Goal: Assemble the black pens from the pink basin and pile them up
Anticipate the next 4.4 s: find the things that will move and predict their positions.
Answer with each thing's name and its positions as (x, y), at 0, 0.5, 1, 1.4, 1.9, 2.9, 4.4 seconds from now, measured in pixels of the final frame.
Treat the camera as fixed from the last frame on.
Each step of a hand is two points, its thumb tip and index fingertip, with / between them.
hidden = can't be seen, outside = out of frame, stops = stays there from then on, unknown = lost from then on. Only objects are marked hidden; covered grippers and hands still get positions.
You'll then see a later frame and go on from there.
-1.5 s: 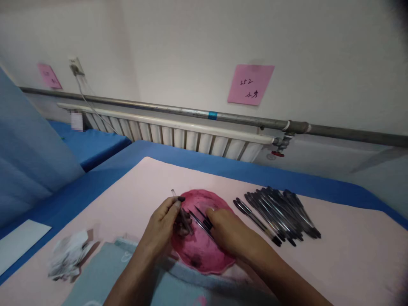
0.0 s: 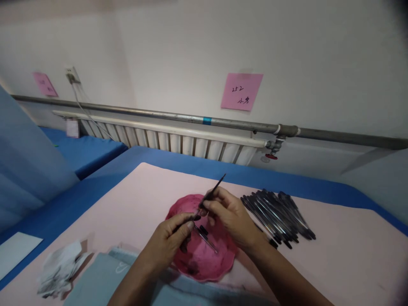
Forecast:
clear pen barrel: (196, 216) (179, 212) (179, 216) (174, 219) (170, 215) (167, 204) (168, 206)
small black pen end cap: (203, 230) (203, 230) (202, 229) (201, 228) (200, 226) (189, 217) (188, 216)
left hand: (194, 222)/(202, 215) (183, 209)/(188, 208) (183, 210)/(188, 210) (183, 210)/(183, 214) (174, 204)/(175, 202) (175, 204)/(169, 199) (175, 205)/(168, 201)
right hand: (204, 201)/(205, 202) (213, 212)/(210, 219) unknown

